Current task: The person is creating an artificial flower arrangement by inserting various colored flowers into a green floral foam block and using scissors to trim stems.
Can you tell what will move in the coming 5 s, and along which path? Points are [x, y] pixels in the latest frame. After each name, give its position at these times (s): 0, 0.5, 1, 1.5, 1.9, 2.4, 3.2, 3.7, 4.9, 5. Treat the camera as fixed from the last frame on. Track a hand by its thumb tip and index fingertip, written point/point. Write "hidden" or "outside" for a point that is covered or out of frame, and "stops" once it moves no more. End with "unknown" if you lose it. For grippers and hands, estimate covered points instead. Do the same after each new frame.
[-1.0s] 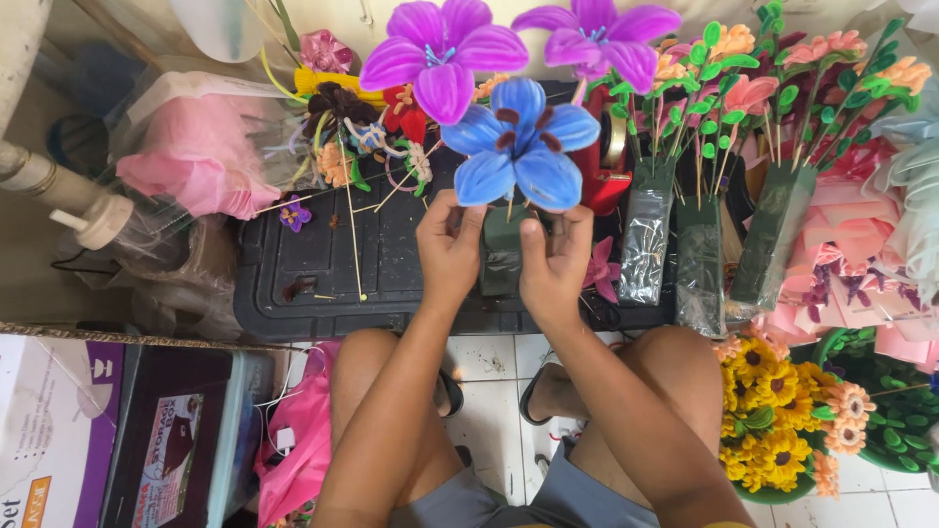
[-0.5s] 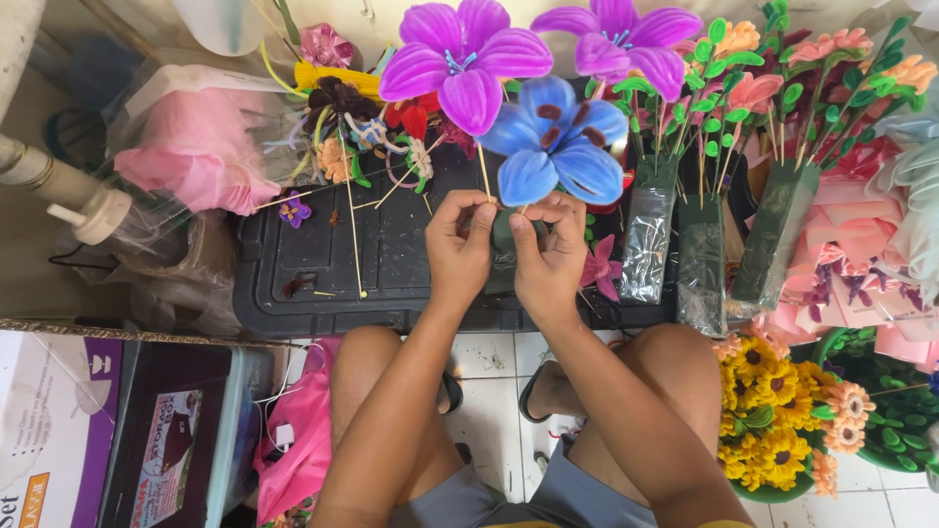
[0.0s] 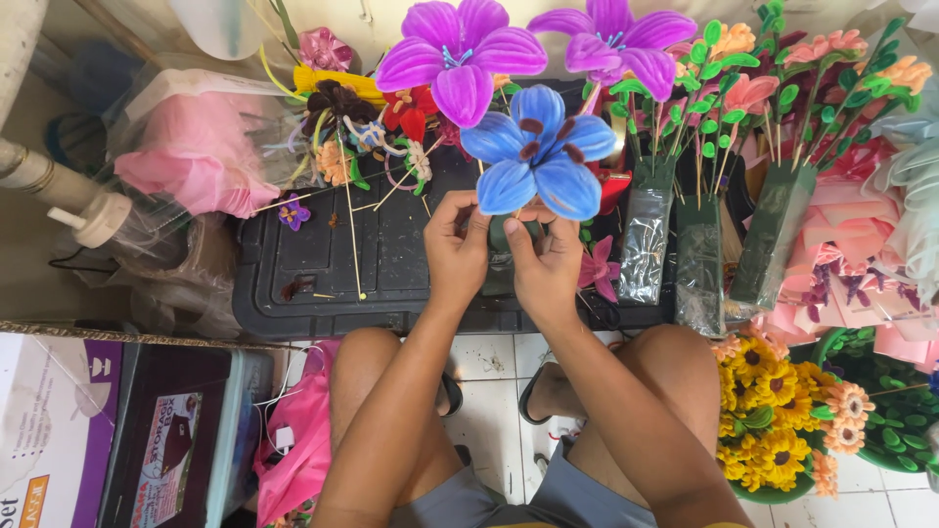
green foam block with blue and purple lilies: [522, 167] [526, 165] [515, 173] [529, 179] [516, 176] [524, 179] [491, 191] [454, 178] stops
wrapped foam block with peach daisies, pink and purple lilies: [651, 179] [651, 179] [651, 179] [651, 179] [651, 179] [651, 179] [651, 179] [650, 175] [760, 169] [758, 172]
left hand: [484, 197]/[489, 201] [486, 203]/[490, 205] [478, 208]/[484, 209] [488, 214]/[491, 218] [487, 208]/[485, 210] [490, 210]/[487, 215] [509, 259]/[500, 222] [495, 244]/[464, 199] [504, 246]/[473, 196] [505, 247]/[475, 197]
right hand: [511, 220]/[519, 222] [518, 220]/[525, 228] [538, 215]/[548, 199] [542, 214]/[546, 189] [532, 216]/[539, 189] [533, 214]/[533, 193] [563, 208]/[558, 198] [634, 212]/[669, 202] [688, 229]/[715, 200] [689, 230]/[714, 199]

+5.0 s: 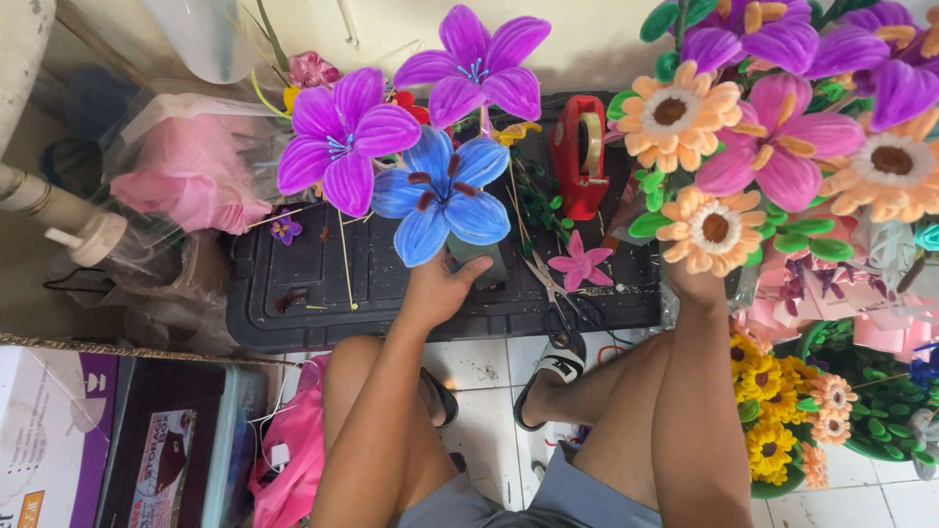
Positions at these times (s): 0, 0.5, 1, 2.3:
green foam block with blue and purple lilies: [439, 188] [437, 186] [380, 168] [392, 177]
wrapped foam block with peach daisies, pink and purple lilies: [726, 176] [713, 156] [640, 180] [637, 190]
left hand: [491, 254]/[461, 208] [491, 258]/[465, 214] [436, 239]/[419, 213] [433, 242]/[418, 206]
right hand: [667, 234]/[689, 204] [664, 228]/[682, 192] [648, 219]/[662, 184] [709, 224]/[724, 201]

